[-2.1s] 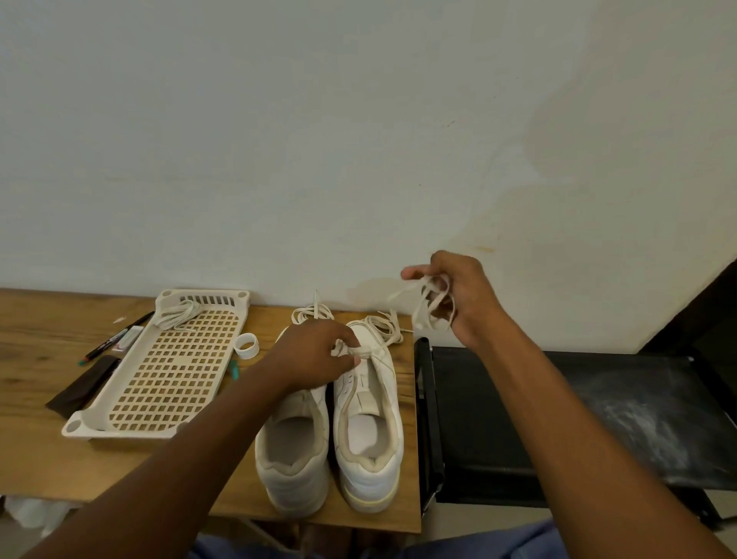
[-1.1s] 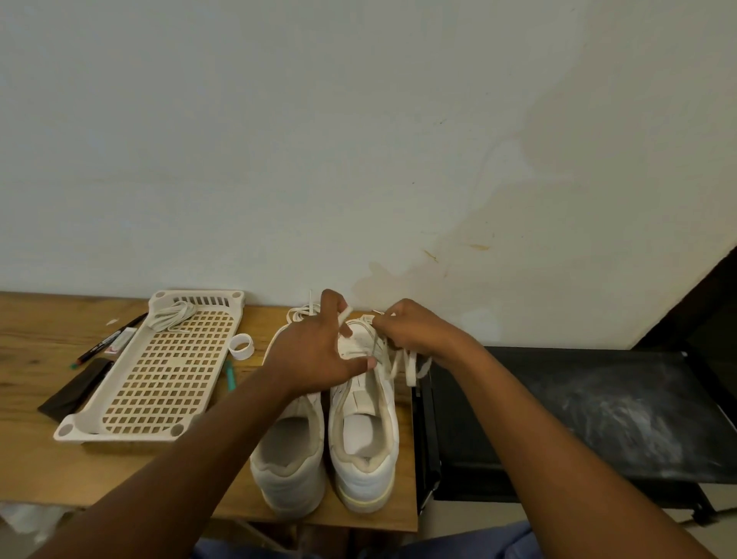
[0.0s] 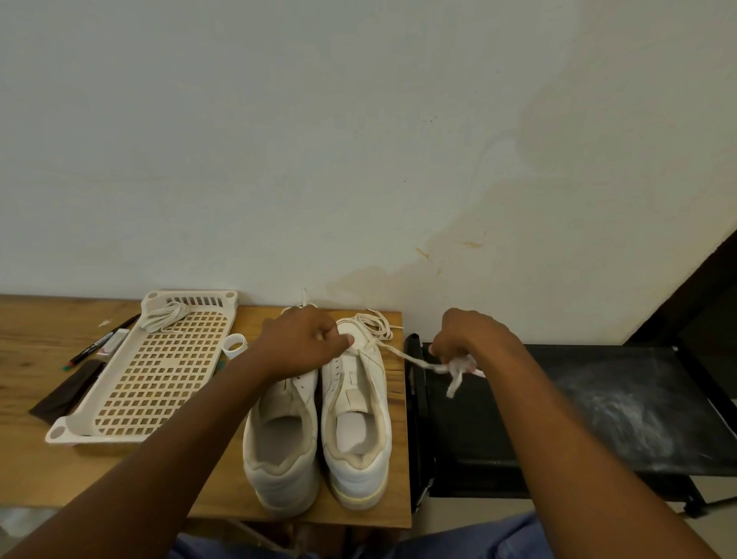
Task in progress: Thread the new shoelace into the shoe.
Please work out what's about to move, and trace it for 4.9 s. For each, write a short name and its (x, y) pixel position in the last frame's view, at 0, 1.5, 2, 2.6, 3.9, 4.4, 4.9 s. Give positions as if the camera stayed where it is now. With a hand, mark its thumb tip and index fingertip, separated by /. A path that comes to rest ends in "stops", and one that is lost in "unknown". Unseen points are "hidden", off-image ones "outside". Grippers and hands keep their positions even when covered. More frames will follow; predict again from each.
white flat shoelace: (424, 364) (300, 306) (405, 374) (397, 341) (387, 370) (452, 376) (447, 376)
left hand: (356, 333)/(333, 353) (261, 285)/(276, 242) (329, 291)/(328, 262) (286, 261)/(293, 296) (350, 345)/(334, 334) (321, 350)/(337, 341) (319, 351)/(337, 346)
right hand: (436, 353)/(448, 356) (322, 327)/(322, 320) (360, 265)/(347, 282) (391, 285)/(381, 298) (354, 350)/(348, 353) (351, 351)/(360, 336) (347, 354)/(355, 345)

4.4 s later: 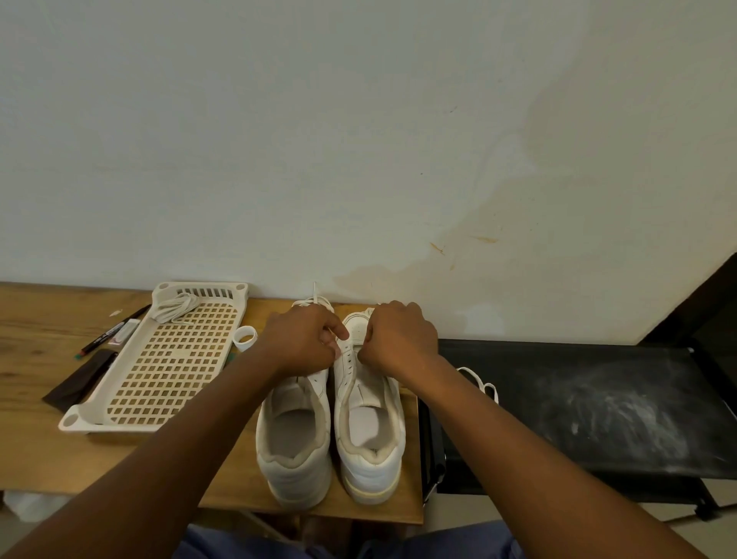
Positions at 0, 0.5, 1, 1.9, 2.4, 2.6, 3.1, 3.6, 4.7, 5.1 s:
white flat shoelace: (466, 372) (461, 373) (462, 374) (328, 335) (362, 349) (362, 349) (330, 331) (349, 343) (368, 343) (377, 336)
left hand: (333, 344)/(349, 335) (331, 345)/(350, 340) (338, 341)/(350, 337) (290, 265)/(298, 265) (329, 327)/(323, 328) (339, 340)/(330, 338) (346, 288)/(343, 303) (343, 334)/(335, 336) (327, 284)/(307, 290) (371, 315)/(373, 316)
right hand: (364, 345)/(373, 330) (359, 348)/(367, 339) (356, 344)/(358, 345) (333, 359)/(348, 343) (345, 372)/(350, 333) (345, 373)/(351, 331) (347, 371)/(351, 332) (346, 371)/(349, 333) (403, 361)/(402, 353) (361, 281)/(372, 310)

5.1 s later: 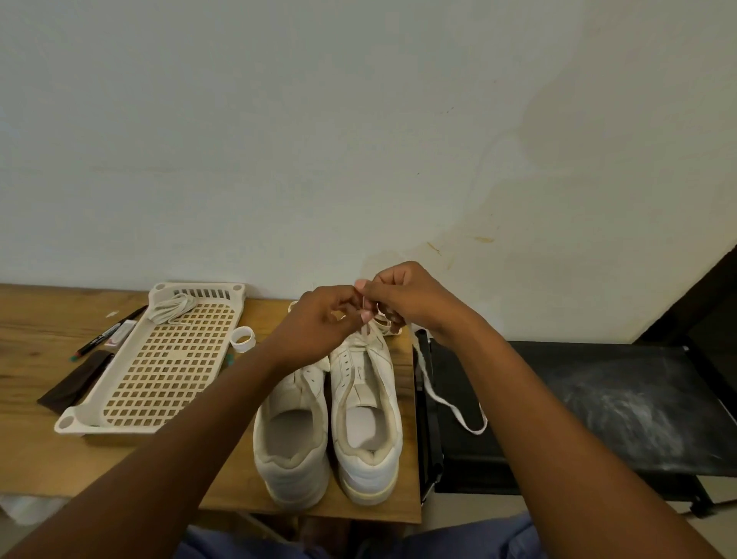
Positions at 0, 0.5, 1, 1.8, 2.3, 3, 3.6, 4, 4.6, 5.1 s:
white flat shoelace: (374, 337) (369, 328) (366, 330) (350, 331) (350, 330) (356, 322) (366, 328) (356, 319) (355, 323) (357, 325)
left hand: (368, 315)/(371, 316) (362, 292)/(368, 292) (358, 295)/(360, 293) (306, 305)/(307, 297) (328, 305)/(329, 313) (311, 278)/(315, 244) (356, 305)/(349, 226) (332, 273)/(349, 269) (341, 292)/(354, 281) (342, 294)/(355, 288)
right hand: (359, 281)/(369, 311) (356, 277)/(369, 311) (356, 273)/(368, 308) (363, 269)/(371, 302) (371, 281)/(365, 292) (371, 275)/(363, 276) (354, 278)/(346, 276) (360, 281)/(346, 283) (357, 285)/(344, 291) (349, 284)/(339, 290)

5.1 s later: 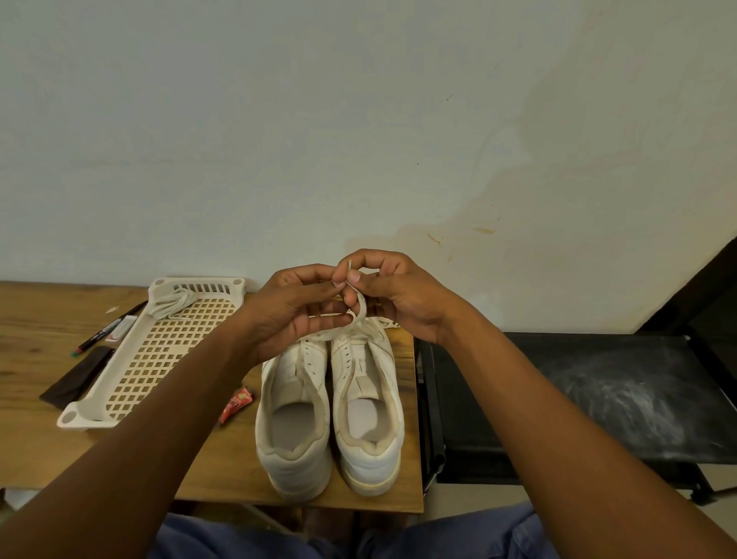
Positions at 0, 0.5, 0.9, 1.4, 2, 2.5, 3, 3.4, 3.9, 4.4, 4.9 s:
white flat shoelace: (357, 317) (356, 317) (354, 317) (354, 316) (353, 310) (359, 254) (386, 134) (391, 126) (390, 82) outside outside
left hand: (341, 286)/(354, 280) (337, 279)/(350, 278) (327, 275)/(333, 276) (333, 266)/(337, 270) (351, 261)/(358, 270) (378, 337)/(360, 299) (373, 345)/(361, 331) (381, 347)/(374, 338) (382, 346)/(358, 330) (379, 341)/(352, 321) (376, 342)/(353, 318)
right hand: (348, 276)/(338, 282) (351, 275)/(335, 276) (355, 283)/(357, 275) (347, 281)/(345, 279) (352, 251)/(353, 254) (382, 119)/(375, 124) outside outside outside unknown

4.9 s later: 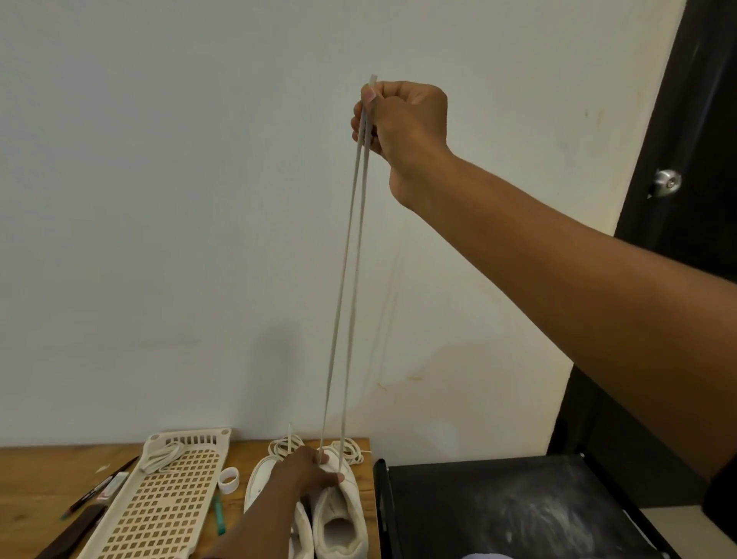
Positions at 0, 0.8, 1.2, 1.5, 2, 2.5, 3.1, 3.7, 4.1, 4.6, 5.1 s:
white flat shoelace: (349, 282) (344, 292) (333, 391) (324, 446) (322, 461) (340, 471) (317, 473) (326, 481) (327, 481) (321, 469) (316, 471)
left hand: (343, 475)/(324, 457) (351, 444)/(341, 436) (315, 384)/(317, 367) (324, 399)/(327, 396) (258, 417)/(257, 420) (292, 446)/(283, 437) (295, 466)/(294, 455) (317, 484)/(322, 474) (320, 478)/(323, 474) (291, 414)/(294, 416) (318, 470)/(313, 473)
right hand: (370, 109)/(359, 118) (352, 146)/(346, 154) (331, 296)/(328, 299) (323, 385)/(322, 385) (357, 383)/(355, 382) (365, 413)/(361, 414) (339, 473)/(334, 476) (326, 486)/(333, 476) (330, 485)/(325, 480) (337, 442)/(330, 458) (322, 489)/(323, 454)

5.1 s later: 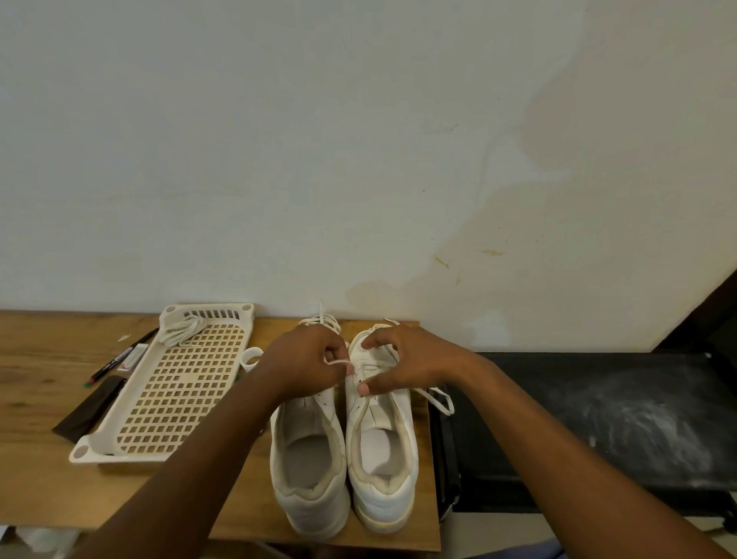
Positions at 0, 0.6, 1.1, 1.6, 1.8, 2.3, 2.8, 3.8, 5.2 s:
white flat shoelace: (351, 364) (353, 364) (334, 336) (350, 366) (343, 358) (338, 354) (340, 354) (344, 352) (371, 372)
left hand: (353, 364)/(347, 367) (359, 367)/(358, 363) (325, 289)/(334, 293) (360, 375)/(352, 370) (358, 334)/(354, 341) (313, 284)/(298, 324) (321, 261)/(342, 257) (362, 308)/(366, 308) (381, 371)/(385, 375)
right hand: (358, 389)/(361, 342) (364, 393)/(367, 341) (366, 393)/(370, 340) (364, 393)/(368, 340) (363, 392)/(368, 340) (374, 344)/(368, 334) (346, 318)/(343, 312) (374, 303)/(375, 303) (397, 380)/(400, 387)

